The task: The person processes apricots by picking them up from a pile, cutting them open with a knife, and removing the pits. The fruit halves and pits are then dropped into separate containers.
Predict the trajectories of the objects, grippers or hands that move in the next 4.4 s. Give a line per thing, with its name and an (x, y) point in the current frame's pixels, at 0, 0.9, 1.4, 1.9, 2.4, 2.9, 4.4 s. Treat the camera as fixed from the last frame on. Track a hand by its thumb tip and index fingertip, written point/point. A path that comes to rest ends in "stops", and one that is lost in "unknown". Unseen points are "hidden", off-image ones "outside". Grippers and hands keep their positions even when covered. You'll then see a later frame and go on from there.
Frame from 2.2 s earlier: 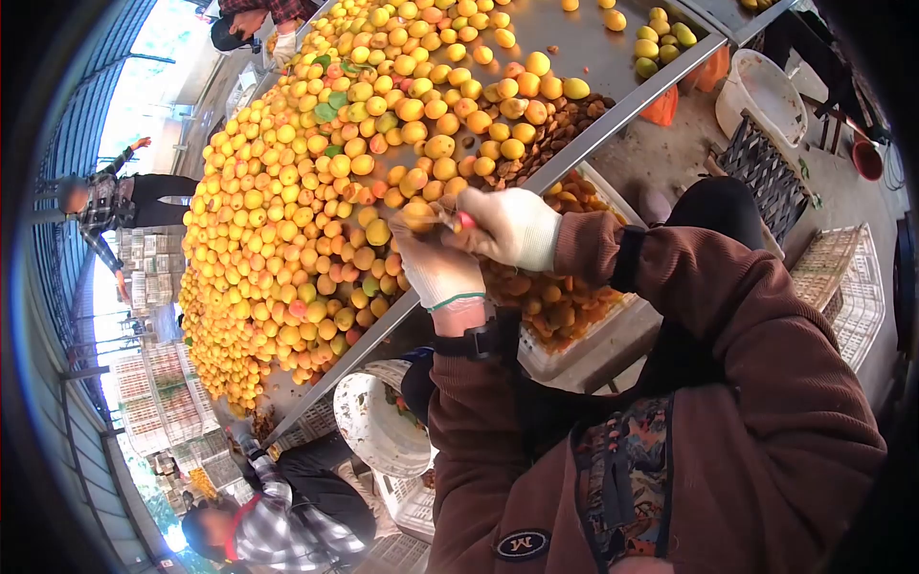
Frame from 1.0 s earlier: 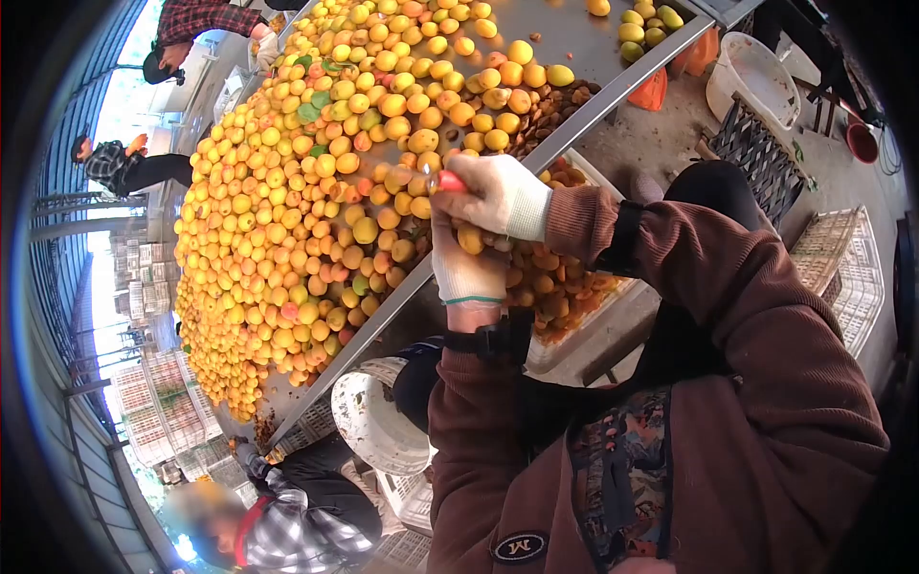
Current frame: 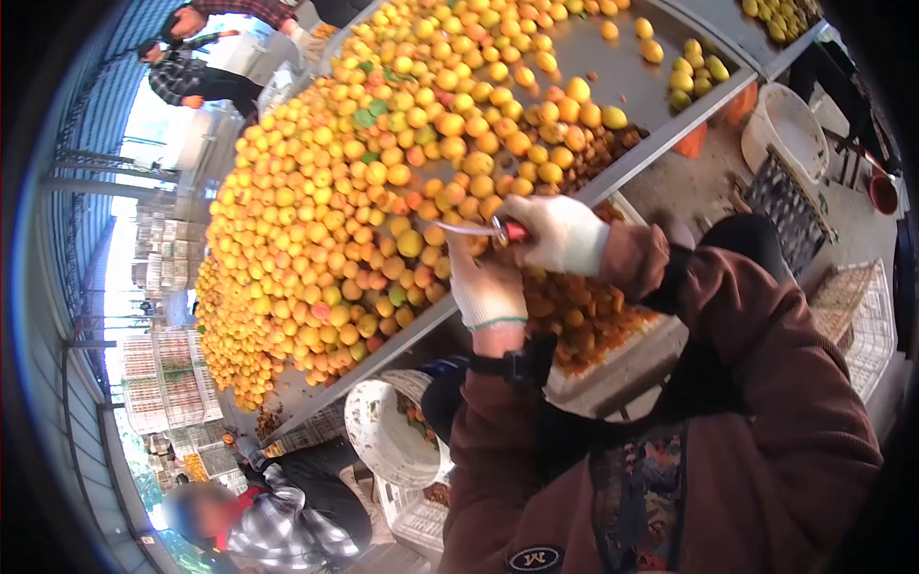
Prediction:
curved knife with red handle: (491, 230) (549, 133) (523, 157) (578, 127) (592, 85) (626, 74) (502, 196)
yellow-orange apricot: (495, 247) (505, 221) (504, 218) (503, 215) (475, 226) hidden hidden
left hand: (451, 232)/(477, 215) (486, 213)/(495, 206) (493, 206)/(508, 210) (482, 212)/(507, 206) (491, 211)/(471, 201) (591, 286)/(579, 281) (463, 202)/(475, 176)
right hand: (515, 253)/(512, 221) (508, 157)/(516, 173) (492, 181)/(492, 182) (542, 133)/(558, 163) (557, 96)/(579, 126) (596, 85)/(607, 107) (516, 220)/(505, 198)

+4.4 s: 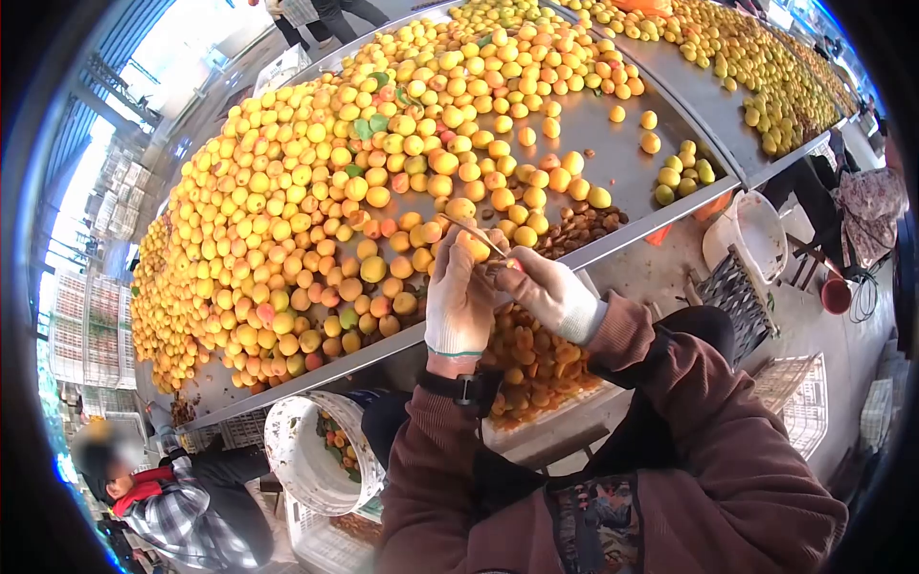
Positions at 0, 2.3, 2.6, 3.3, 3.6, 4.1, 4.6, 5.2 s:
curved knife with red handle: (495, 251) (492, 255) (489, 262) (503, 248) (542, 211) (526, 238) (531, 229) (514, 237)
yellow-orange apricot: (472, 245) (476, 244) (473, 256) (490, 271) (510, 261) (488, 266) (516, 274) (497, 275)
left hand: (458, 247)/(473, 224) (481, 251)/(477, 232) (479, 266)/(477, 247) (487, 257)/(509, 274) (514, 277)/(519, 258) (486, 275)/(487, 248) (503, 289)/(512, 267) (494, 271)/(504, 259)
right hand: (505, 277)/(495, 253) (499, 277)/(503, 263) (494, 282)/(497, 249) (500, 294)/(508, 251) (523, 248)/(519, 232) (515, 278)/(524, 269) (524, 249)/(505, 265) (513, 248)/(491, 269)

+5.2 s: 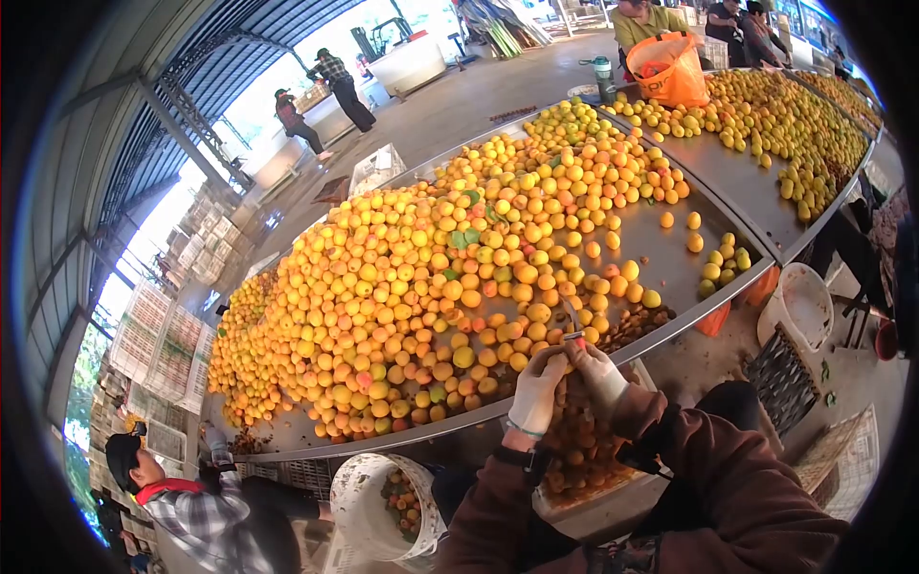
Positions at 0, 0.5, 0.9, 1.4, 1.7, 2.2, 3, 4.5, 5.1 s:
curved knife with red handle: (574, 331) (563, 331) (587, 308) (547, 295) (563, 335) (564, 353) (558, 361) stops
yellow-orange apricot: (561, 360) (554, 360) (572, 379) hidden hidden hidden hidden hidden hidden
yellow-orange apricot: hidden hidden hidden hidden (557, 346) (531, 352) (538, 352) (549, 349) (541, 351)
left hand: (560, 358)/(568, 350) (546, 351)/(559, 353) (573, 375)/(578, 375) (570, 367)/(573, 360) (551, 351)/(551, 335) (520, 354)/(539, 338) (550, 356)/(542, 339) (537, 349)/(554, 338) (536, 348)/(552, 342)
right hand: (573, 340)/(558, 356) (559, 351)/(558, 347) (585, 320)/(591, 317) (556, 307)/(566, 305) (555, 343)/(555, 348) (566, 370)/(561, 368) (561, 379)/(560, 377) (560, 374)/(563, 370) (557, 376)/(561, 362)

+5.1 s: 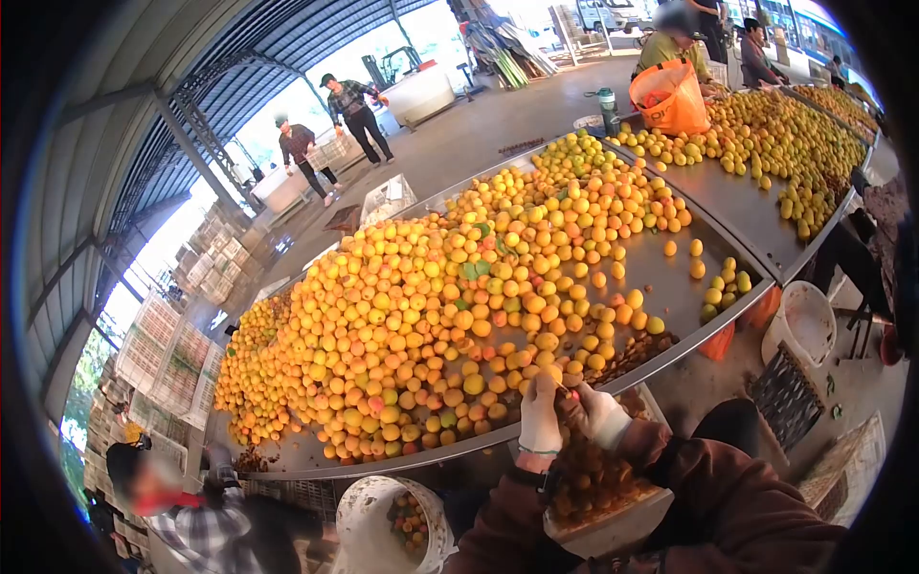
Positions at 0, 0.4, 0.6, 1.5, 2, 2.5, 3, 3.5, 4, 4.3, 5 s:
curved knife with red handle: (564, 389) (567, 390) (576, 362) (609, 343) (618, 332) (614, 356) (583, 395) (611, 331) (602, 342) (624, 296) (606, 319)
yellow-orange apricot: (550, 376) (530, 388) (538, 390) (577, 401) (579, 417) (580, 414) (580, 410) (581, 406) (583, 412) hidden hidden
left hand: (545, 373)/(560, 367) (527, 381)/(555, 383) (568, 389)/(579, 388) (547, 391)/(578, 395) (562, 389)/(587, 396) (579, 392)/(595, 387) (578, 389)/(592, 385) (566, 375)/(590, 384) (579, 383)/(592, 392) (600, 420)/(603, 413) (569, 391)/(585, 392)
right hand: (565, 400)/(568, 386) (570, 400)/(576, 385) (581, 378)/(592, 375) (595, 363)/(594, 368) (599, 349)/(601, 359) (587, 362)/(590, 368) (565, 395)/(580, 398) (594, 346)/(596, 356) (593, 358)/(608, 355) (618, 309)/(629, 302) (609, 333)/(617, 323)

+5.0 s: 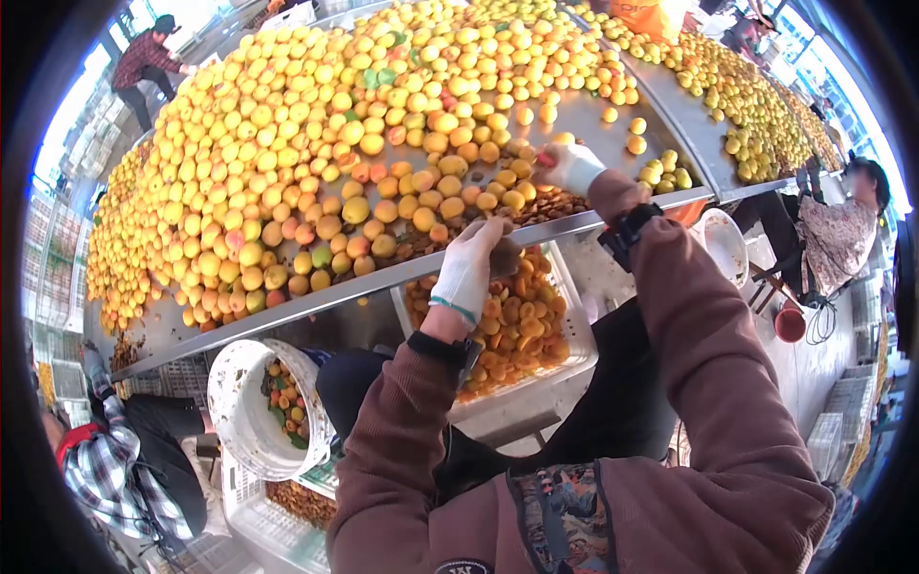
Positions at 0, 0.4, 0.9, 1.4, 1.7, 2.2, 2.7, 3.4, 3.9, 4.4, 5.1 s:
curved knife with red handle: (536, 155) (525, 175) (760, 230) hidden (622, 233) (535, 208) (512, 216) (508, 224) (502, 231) (482, 237) (490, 224)
yellow-orange apricot: hidden hidden (543, 220) (535, 222) (506, 217) (508, 218) (490, 229) (478, 209) (493, 215) (467, 207) (478, 207)
left hand: (496, 222)/(513, 230) (491, 206)/(522, 210) (520, 205)/(544, 209) (510, 223)/(534, 210) (491, 230)/(504, 202) (512, 226)/(510, 202) (505, 226)/(500, 214) (467, 203)/(480, 187) (483, 207)/(494, 197) (463, 203)/(475, 195) (487, 206)/(477, 188)
right hand: (537, 171)/(547, 165) (527, 213)/(528, 189) (760, 232)/(750, 220) unknown

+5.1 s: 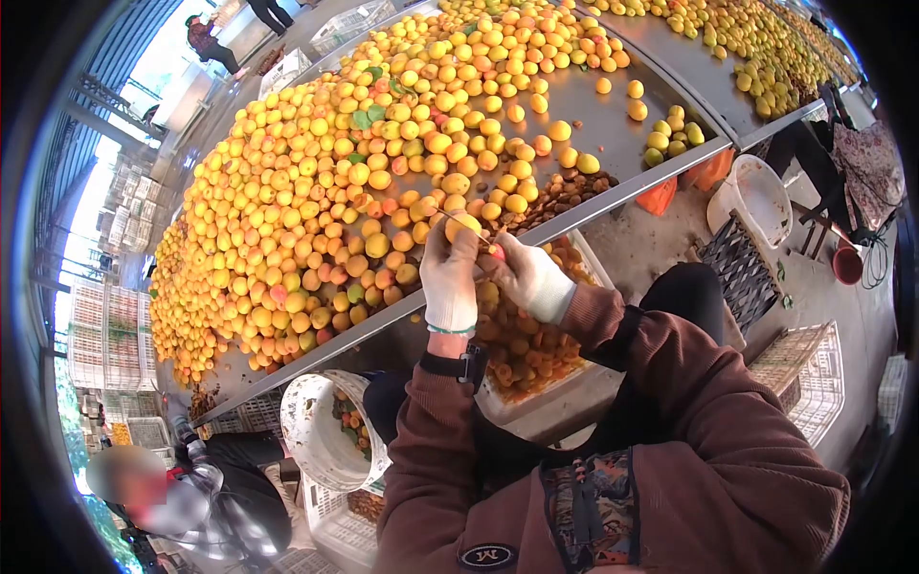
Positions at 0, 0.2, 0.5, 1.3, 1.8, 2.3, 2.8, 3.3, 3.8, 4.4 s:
curved knife with red handle: (482, 241) (484, 247) (493, 229) (526, 191) (492, 216) (559, 176) (567, 186) (530, 153) (448, 152) (441, 210)
yellow-orange apricot: (462, 230) (464, 234) (452, 246) (500, 258) (497, 276) (511, 271) (480, 263) (451, 255) (424, 249) hidden
left hand: (468, 228)/(460, 211) (452, 226)/(476, 221) (426, 234)/(470, 221) (474, 243)/(504, 251) (465, 247)/(497, 236) (487, 245)/(517, 260) (521, 248)/(546, 259) (483, 216)/(509, 216) (392, 225)/(412, 221) (443, 248)/(465, 249)
right hand: (488, 263)/(494, 252) (494, 267)/(501, 246) (490, 251)/(508, 240) (516, 220)/(512, 221) (499, 242)/(499, 243) (531, 186)/(538, 224) (532, 194)/(546, 229) (496, 164)/(512, 200) (436, 171)/(451, 174) (446, 232)/(457, 215)

